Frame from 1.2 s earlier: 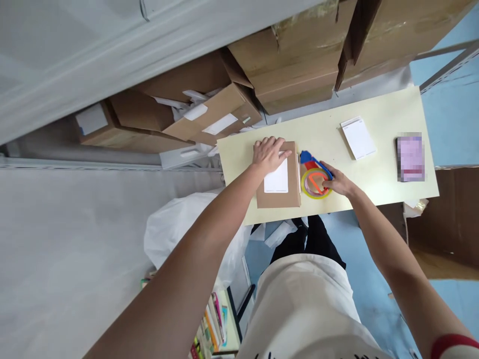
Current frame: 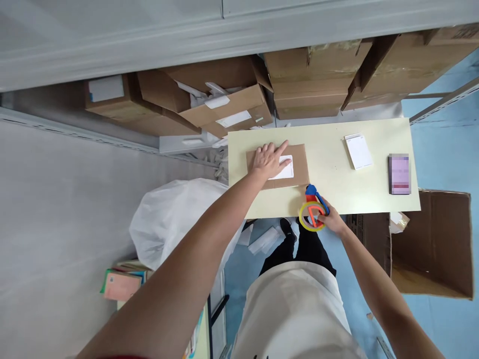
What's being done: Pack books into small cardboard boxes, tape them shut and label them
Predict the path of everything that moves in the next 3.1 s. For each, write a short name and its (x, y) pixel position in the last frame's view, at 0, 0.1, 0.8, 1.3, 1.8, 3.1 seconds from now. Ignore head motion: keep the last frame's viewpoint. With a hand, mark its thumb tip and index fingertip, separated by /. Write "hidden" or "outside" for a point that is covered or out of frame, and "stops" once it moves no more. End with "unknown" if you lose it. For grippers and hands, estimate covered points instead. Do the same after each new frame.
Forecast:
small cardboard box with white label: (278, 167) (280, 170) (282, 166) (271, 164) (272, 163) (230, 207)
blue and orange tape dispenser: (313, 209) (315, 189) (303, 220) (312, 166) (315, 208) (290, 224)
left hand: (289, 162)/(283, 143) (289, 165)/(276, 142) (294, 160)/(288, 136) (283, 170)/(276, 145) (286, 168)/(279, 144) (288, 255)/(276, 220)
right hand: (319, 215)/(318, 194) (318, 196)/(317, 180) (309, 230)/(311, 207) (316, 170)/(309, 158) (321, 214)/(317, 192) (283, 244)/(285, 227)

